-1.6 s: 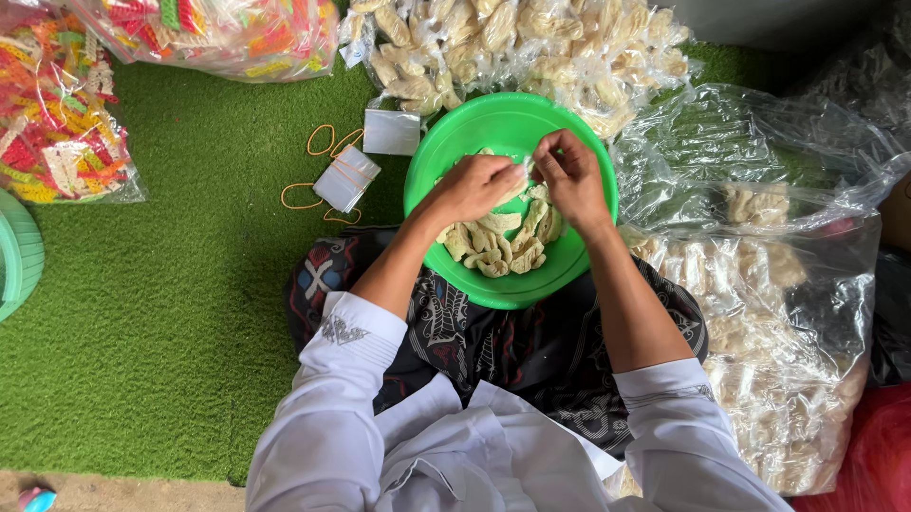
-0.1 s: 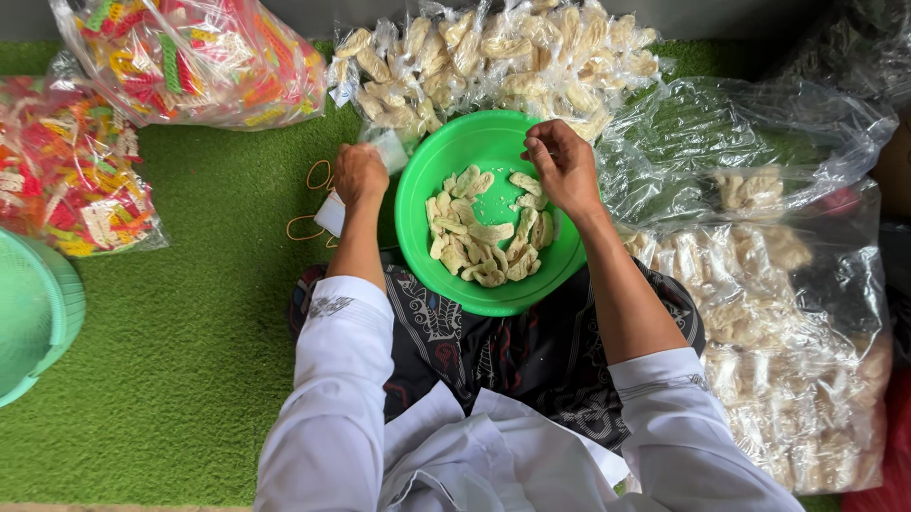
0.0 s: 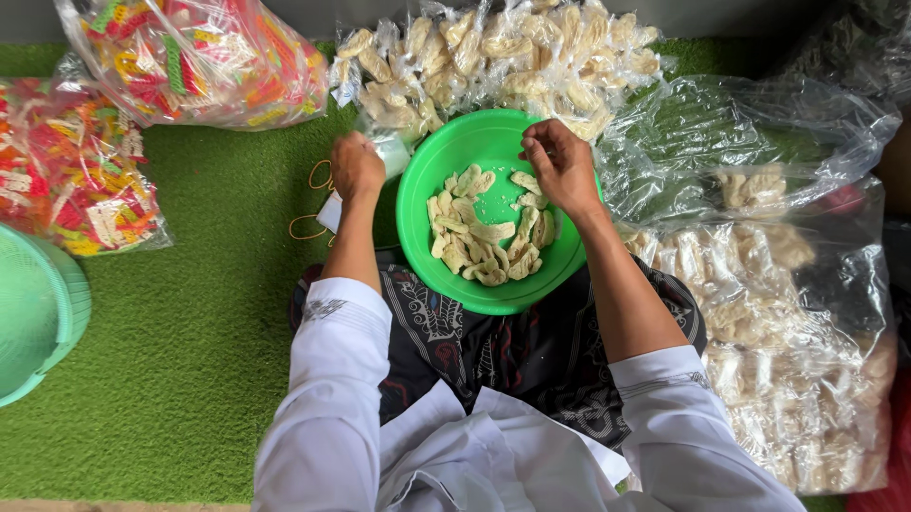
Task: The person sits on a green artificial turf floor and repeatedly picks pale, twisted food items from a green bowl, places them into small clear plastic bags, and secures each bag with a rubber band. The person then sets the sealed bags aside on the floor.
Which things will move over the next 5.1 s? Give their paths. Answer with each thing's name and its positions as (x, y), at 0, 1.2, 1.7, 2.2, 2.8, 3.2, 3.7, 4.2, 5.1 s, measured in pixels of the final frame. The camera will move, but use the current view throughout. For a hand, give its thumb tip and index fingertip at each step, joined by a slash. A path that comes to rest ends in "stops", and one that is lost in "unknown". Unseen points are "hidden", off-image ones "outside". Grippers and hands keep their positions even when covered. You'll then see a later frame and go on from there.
loose stack of small clear plastic bags: (386, 149) (374, 154) (372, 127) (372, 163) stops
small clear plastic bag: hidden (521, 152) (520, 128) (517, 127) (491, 156) (483, 165) (476, 179) (474, 177) (480, 170)
left hand: (373, 144)/(364, 144) (348, 127)/(346, 123) (392, 131)/(352, 105) (501, 187)/(507, 178) (478, 162)/(479, 168) (473, 156)/(466, 173) (479, 166)/(479, 166) (479, 167)/(477, 162) (483, 172)/(470, 145)
right hand: (528, 144)/(528, 141) (541, 137)/(537, 136) (542, 136)/(538, 133) (542, 136)/(539, 134) (528, 142)/(535, 123) (523, 148)/(530, 128) (480, 188)/(491, 171) (482, 191)/(487, 186) (497, 176)/(499, 180)

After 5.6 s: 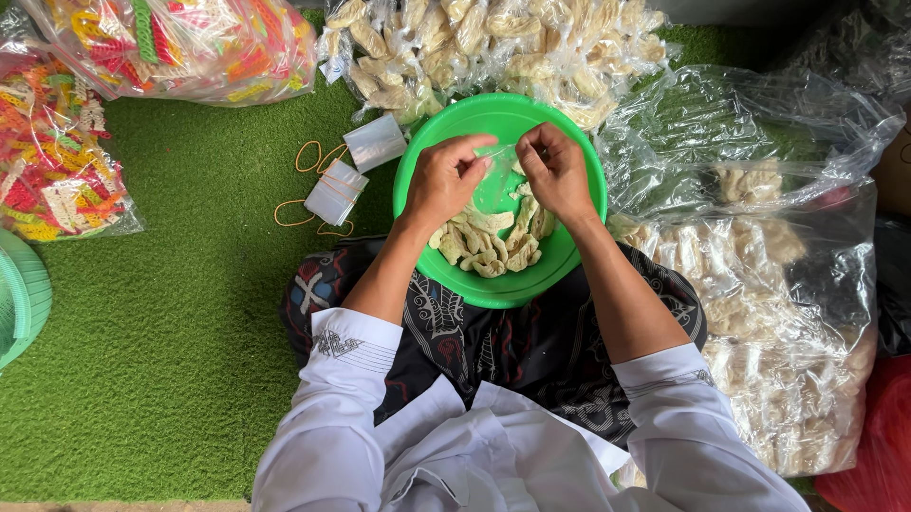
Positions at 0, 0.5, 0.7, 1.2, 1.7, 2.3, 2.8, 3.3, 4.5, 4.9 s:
small clear plastic bag: (498, 159) (466, 167) (458, 165) (466, 153) (459, 145) (473, 171) (476, 168) (487, 176) (511, 167) (476, 146)
pale twisted food piece: hidden hidden hidden hidden (483, 189) (475, 153) (473, 172) (483, 162) hidden (461, 107)
left hand: (487, 163)/(490, 142) (453, 148)/(455, 138) (428, 141)/(440, 122) (438, 132)/(439, 131) (443, 145)/(446, 127) (477, 171)/(480, 141) (482, 172)/(487, 142) (504, 201)/(492, 192) (503, 178)/(495, 171) (467, 139)/(464, 129)
right hand: (520, 144)/(521, 150) (498, 190)/(491, 179) (525, 160)/(515, 141) (499, 222)/(489, 202) (486, 200)/(475, 180) (500, 183)/(482, 166) (493, 200)/(486, 176) (492, 184)/(490, 181) (525, 141)/(524, 159) (506, 159)/(500, 158)

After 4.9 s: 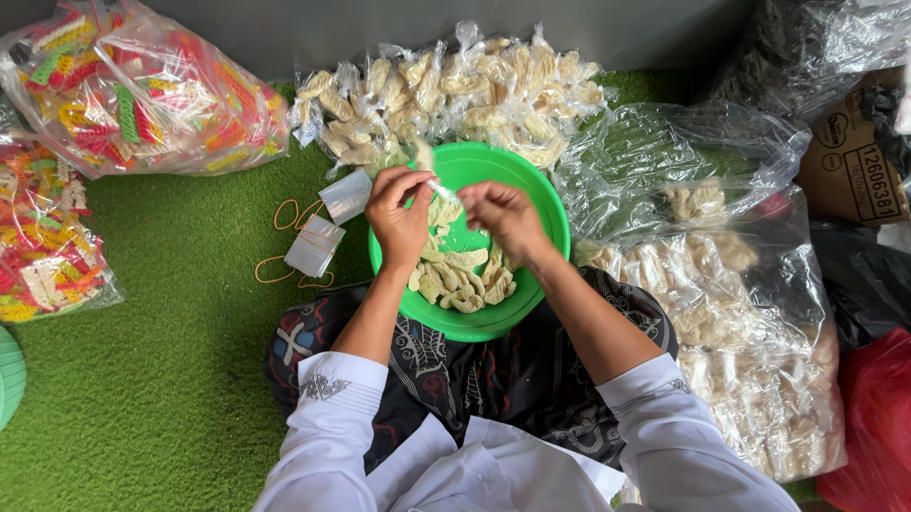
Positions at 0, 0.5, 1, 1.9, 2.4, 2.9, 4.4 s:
small clear plastic bag: (440, 189) (483, 254) (457, 227) (459, 204) (458, 201) (454, 201) (351, 149)
pale twisted food piece: (423, 156) (493, 261) (457, 231) hidden hidden hidden (348, 144)
left hand: (431, 184)/(427, 176) (477, 259)/(480, 247) (447, 195)/(452, 197) (461, 201)/(457, 199) (450, 194)/(454, 196) (450, 193)/(457, 198) (358, 163)/(347, 158)
right hand: (469, 199)/(464, 198) (482, 239)/(475, 238) (463, 202)/(461, 198) (466, 202)/(470, 190) (463, 213)/(460, 192) (458, 209)/(459, 206) (492, 170)/(494, 166)

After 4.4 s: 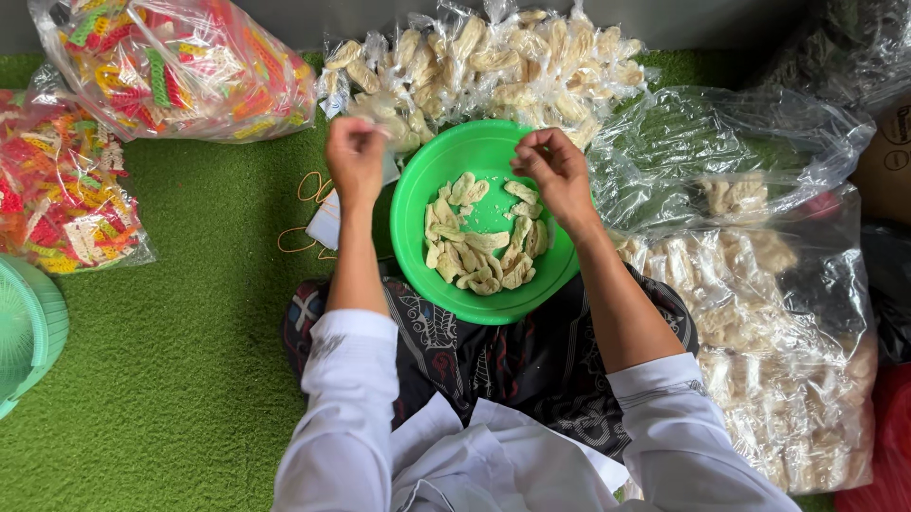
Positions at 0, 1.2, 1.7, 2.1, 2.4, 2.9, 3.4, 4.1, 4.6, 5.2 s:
small clear plastic bag: hidden (487, 147) (486, 174) (438, 158) (445, 184) (450, 183) (490, 198) (488, 189) (497, 205) (502, 191)
pale twisted food piece: hidden hidden hidden hidden (464, 206) (501, 178) (509, 189) (484, 193) hidden hidden
left hand: (385, 134)/(374, 128) (465, 164)/(454, 179) (473, 168)/(464, 184) (415, 155)/(408, 137) (423, 165)/(430, 159) (442, 174)/(439, 158) (484, 196)/(492, 175) (496, 221)/(495, 167) (508, 203)/(510, 213) (491, 195)/(487, 186)
right hand: (521, 148)/(523, 144) (544, 125)/(569, 110) (508, 164)/(510, 170) (474, 222)/(470, 200) (470, 227)/(458, 200) (513, 173)/(515, 158) (505, 188)/(504, 170) (502, 209)/(492, 207) (519, 167)/(529, 141) (510, 170)/(524, 173)

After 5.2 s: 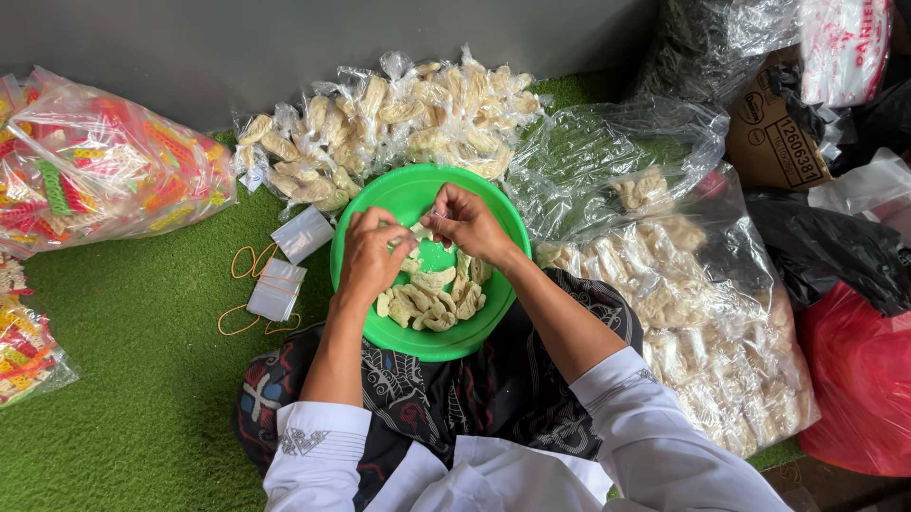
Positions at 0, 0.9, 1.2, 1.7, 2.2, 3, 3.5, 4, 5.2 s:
small clear plastic bag: (421, 236) (451, 289) (425, 253) (405, 241) (403, 232) (405, 231) (416, 221) (402, 222) (440, 186)
pale twisted food piece: hidden (464, 289) (439, 256) (411, 247) hidden hidden (410, 207) hidden (436, 187)
left hand: (411, 242)/(406, 235) (433, 295)/(437, 283) (423, 250)/(423, 245) (398, 226)/(404, 235) (403, 225)/(406, 223) (406, 227)/(404, 226) (421, 234)/(418, 230) (405, 223)/(399, 215) (313, 216)/(301, 211)
right hand: (424, 215)/(437, 215) (434, 280)/(426, 280) (419, 238)/(418, 242) (411, 237)/(412, 224) (412, 241)/(408, 205) (412, 244)/(410, 220) (423, 230)/(423, 216) (412, 238)/(413, 223) (462, 182)/(463, 184)

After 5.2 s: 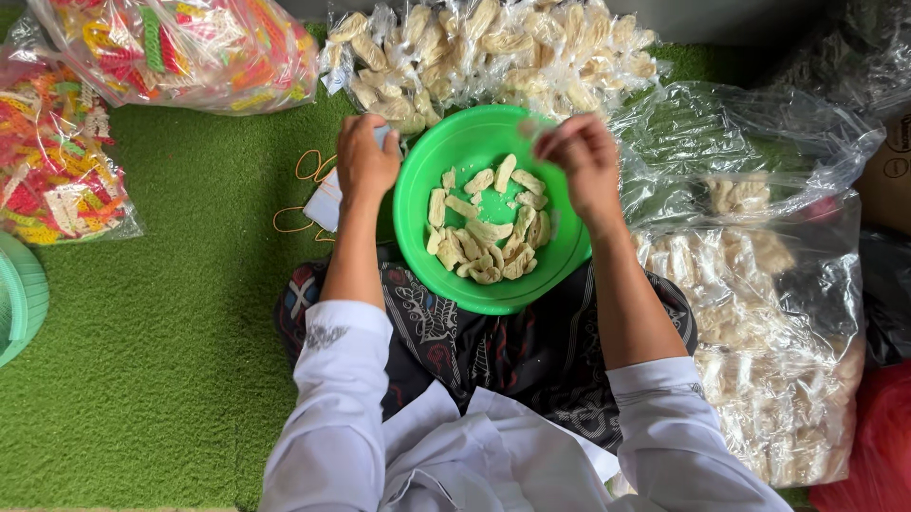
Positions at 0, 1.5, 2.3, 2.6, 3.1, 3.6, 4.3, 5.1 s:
loose stack of small clear plastic bags: (382, 139) (401, 106) (368, 137) (370, 145) stops
small clear plastic bag: hidden hidden (548, 132) (532, 142) (544, 145) (522, 158) (496, 189) (490, 183)
left hand: (393, 130)/(383, 122) (386, 101)/(369, 85) (346, 129)/(347, 130) (458, 162)/(428, 94) (485, 187)/(486, 179) (491, 191)/(502, 172) (491, 174)/(492, 165) (492, 168)/(483, 176)
right hand: (562, 129)/(563, 132) (519, 150)/(517, 142) (552, 138)/(548, 138) (540, 147)/(533, 146) (580, 131)/(580, 133) (548, 142)/(542, 147) (506, 168)/(504, 175) (501, 174)/(501, 177)

